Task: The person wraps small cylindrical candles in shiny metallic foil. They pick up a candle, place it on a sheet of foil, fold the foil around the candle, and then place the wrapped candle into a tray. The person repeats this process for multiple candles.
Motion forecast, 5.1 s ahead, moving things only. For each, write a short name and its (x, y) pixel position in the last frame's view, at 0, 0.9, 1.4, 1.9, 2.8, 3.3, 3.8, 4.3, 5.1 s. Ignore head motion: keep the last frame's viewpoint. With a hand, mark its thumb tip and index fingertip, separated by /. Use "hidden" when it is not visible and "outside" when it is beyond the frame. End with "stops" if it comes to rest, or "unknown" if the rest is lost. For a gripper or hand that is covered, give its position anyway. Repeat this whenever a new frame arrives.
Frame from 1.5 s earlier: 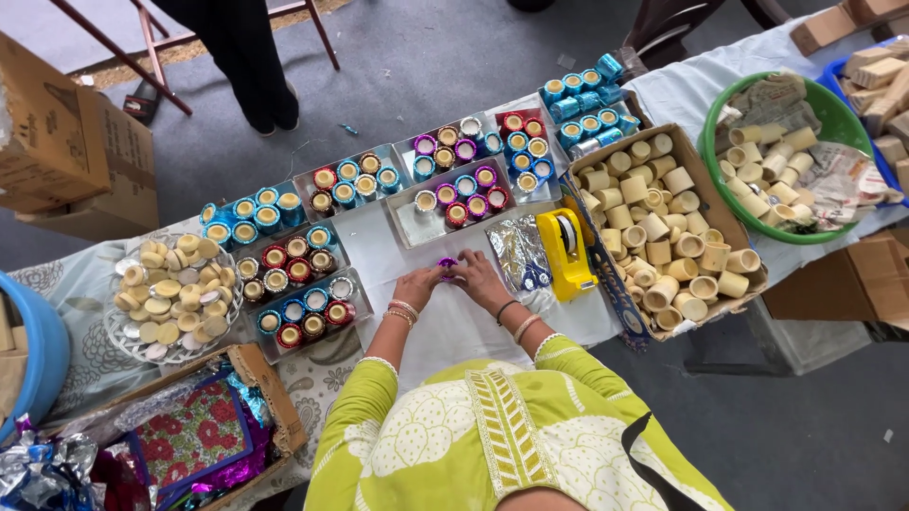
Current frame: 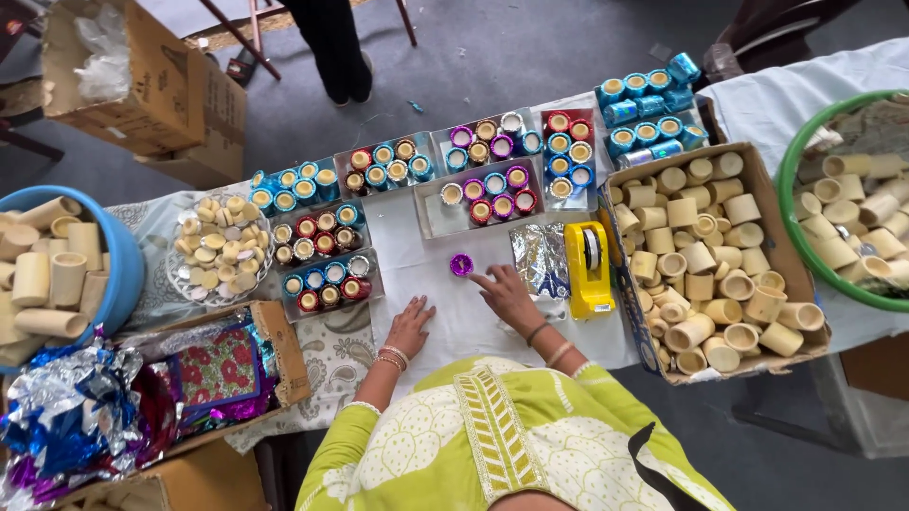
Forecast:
small round white disc: hidden hidden hidden hidden hidden hidden hidden (259, 240) (469, 287)
left hand: (425, 334)/(434, 308) (425, 304)/(432, 290) (447, 271)/(452, 270) (452, 272)/(453, 265) (421, 276)/(425, 264) (282, 281)/(284, 276) (251, 249)/(235, 246) (267, 239)/(256, 243) (472, 293)/(473, 271)
right hand: (482, 292)/(471, 274) (463, 275)/(457, 261) (464, 273)/(460, 266) (465, 274)/(458, 262) (456, 273)/(456, 264) (471, 272)/(468, 255) (488, 302)/(486, 290) (501, 295)/(499, 282) (479, 290)/(476, 279)

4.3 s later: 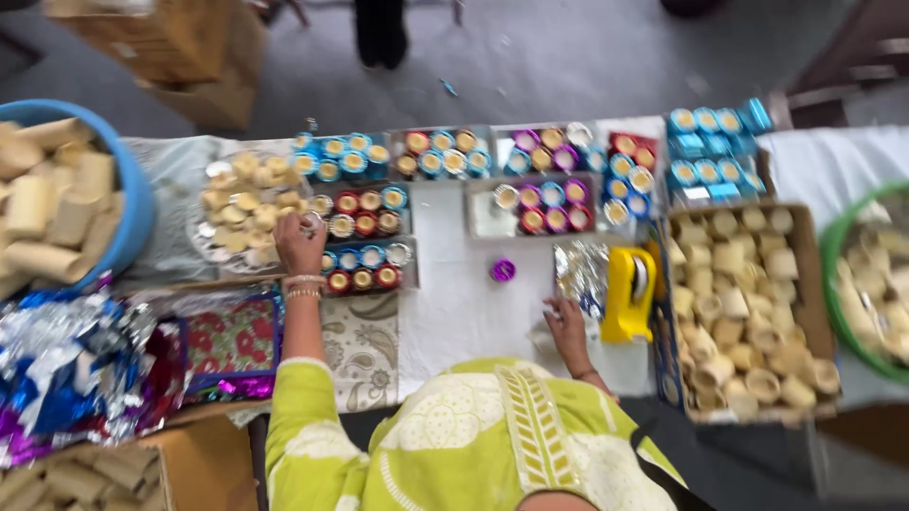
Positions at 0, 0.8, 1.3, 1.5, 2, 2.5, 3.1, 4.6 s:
purple foil-wrapped candle: (501, 270) (501, 270) (501, 270) (499, 278) (493, 277) (492, 278) (491, 274) (495, 229)
small round white disc: (308, 223) (512, 304) (480, 278) (489, 276) (487, 276) (487, 278) (487, 274) (493, 230)
left hand: (317, 223)/(306, 226) (524, 310)/(529, 289) (498, 291)/(493, 270) (502, 291)/(506, 268) (495, 280)/(496, 262) (495, 280)/(498, 260) (502, 289)/(502, 250) (508, 244)/(486, 205)
right hand: (545, 314)/(545, 301) (533, 309)/(533, 299) (547, 337)/(553, 322) (543, 340)/(547, 325) (539, 322)/(539, 306) (531, 308)/(528, 288) (534, 317)/(538, 312) (534, 319)/(539, 312)

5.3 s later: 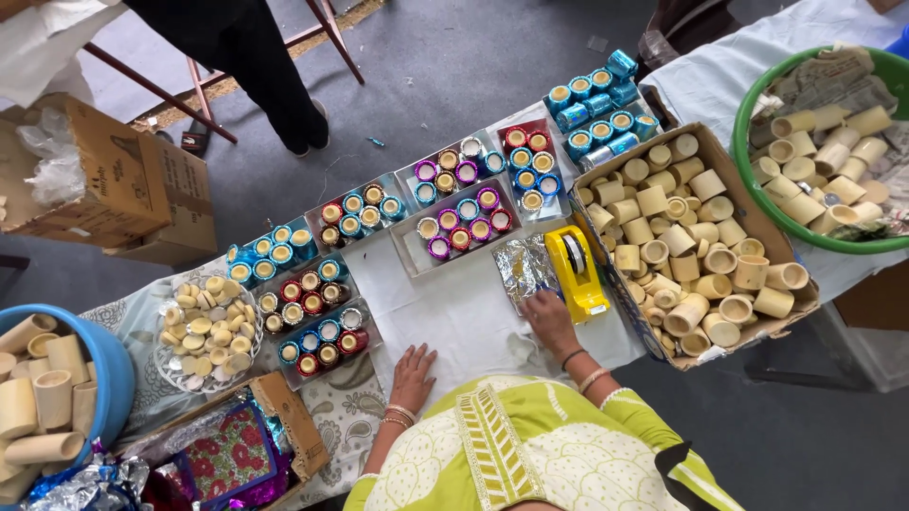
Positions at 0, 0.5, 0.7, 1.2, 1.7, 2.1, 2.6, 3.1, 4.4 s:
bare beige cylindrical candle: hidden hidden hidden (652, 195) (458, 299) (434, 330) (440, 318) (429, 321) (457, 326)
white wiping cloth: (527, 348) (527, 348) (527, 348) (527, 348) (527, 348) (516, 355) (437, 327) (442, 338) (449, 288)
left hand: (434, 379)/(435, 349) (405, 388)/(408, 377) (397, 394)/(400, 384) (432, 360)/(435, 352) (471, 310)/(457, 277) (444, 327)/(433, 314) (451, 315)/(446, 307) (428, 308)/(426, 313) (435, 307)/(460, 309)
right hand: (520, 307)/(529, 309) (539, 308)/(537, 298) (608, 247)/(620, 241) (639, 201)/(663, 178) (461, 326)/(465, 287) (537, 366)/(530, 342) (467, 329)/(458, 308) (461, 326)/(448, 314) (458, 275)/(450, 281)

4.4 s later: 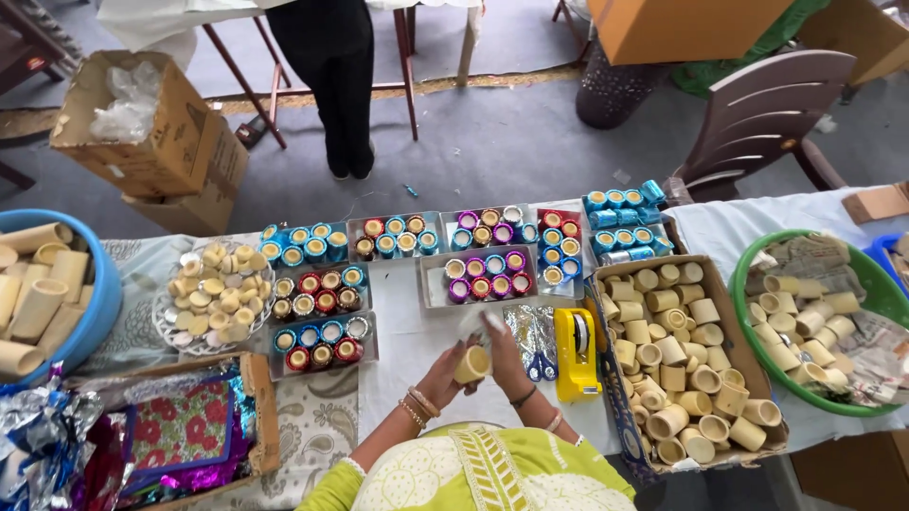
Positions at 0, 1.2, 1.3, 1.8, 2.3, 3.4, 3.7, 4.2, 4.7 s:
bare beige cylindrical candle: (473, 365) (465, 351) (451, 345) (453, 335) (435, 334) stops
white wiping cloth: (479, 325) (516, 366) (530, 367) stops
purple and silver foil sheet: (530, 338) (530, 338) (530, 338) (530, 338) (522, 343) (496, 375) (481, 358) (474, 368) (463, 374)
left hand: (458, 340)/(477, 350) (478, 371)/(467, 348) (464, 363)/(454, 337) (459, 348)/(459, 322) (473, 357)/(489, 351) (475, 382)/(477, 380) (455, 350)/(459, 345) (443, 348)/(448, 351) (437, 357)/(433, 351)
right hand: (486, 317)/(475, 321) (487, 366)/(490, 391) (503, 377)/(508, 401) (530, 373)/(537, 384) (529, 364)/(539, 338) (525, 377)/(535, 352) (504, 349)/(502, 336) (490, 353)/(495, 354) (487, 373)/(486, 368)

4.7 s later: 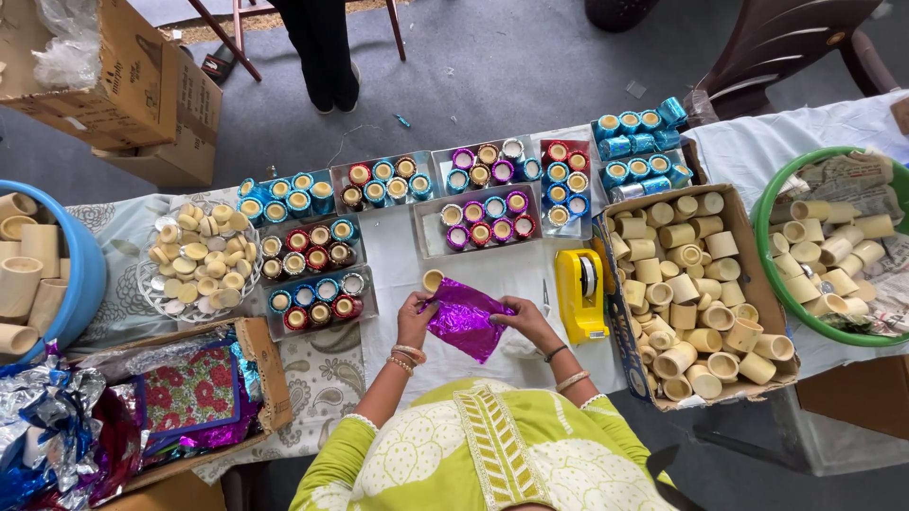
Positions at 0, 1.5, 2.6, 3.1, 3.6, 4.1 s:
bare beige cylindrical candle: (433, 281) (433, 281) (433, 281) (433, 281) (468, 272) (467, 296)
purple and silver foil sheet: (467, 317) (509, 279) (474, 295) (470, 300) stops
left hand: (438, 304)/(434, 298) (448, 331)/(448, 301) (443, 306)/(446, 298) (451, 324)/(463, 310) (447, 324)/(475, 308) (456, 326)/(461, 307)
right hand: (490, 319)/(490, 313) (539, 265)/(539, 261) (481, 315)/(482, 287) (449, 293)/(446, 270) (462, 272)/(467, 252) (461, 299)/(468, 284)

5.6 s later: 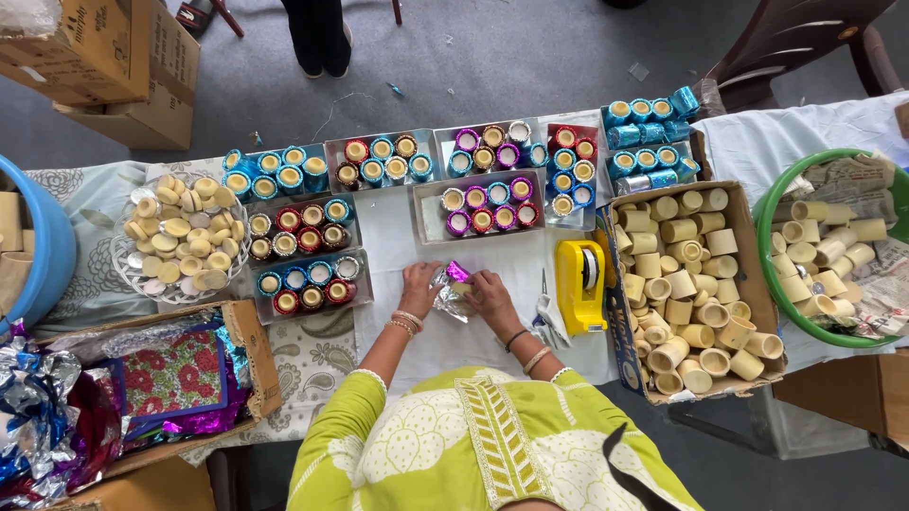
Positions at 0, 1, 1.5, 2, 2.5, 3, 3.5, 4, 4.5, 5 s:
bare beige cylindrical candle: (460, 288) (474, 287) (476, 287) (473, 276) (479, 276) (478, 274) (479, 274) (480, 274) (479, 278) (480, 282)
purple and silver foil sheet: (454, 290) (472, 290) (473, 293) (471, 287) (484, 283) stops
small piece of clear tape: hidden hidden hidden hidden hidden (596, 300) (603, 316) (596, 324) (597, 326) (547, 320)
left hand: (441, 289)/(442, 264) (463, 288)/(468, 278) stops
right hand: (466, 294)/(469, 279) (493, 285)/(496, 266) (489, 287)/(490, 273) (486, 286)/(481, 272) (534, 312)/(531, 302) (593, 302)/(599, 302) (599, 316)/(609, 313) (597, 324)/(600, 326) (593, 328)/(592, 328) (541, 329)/(542, 328)

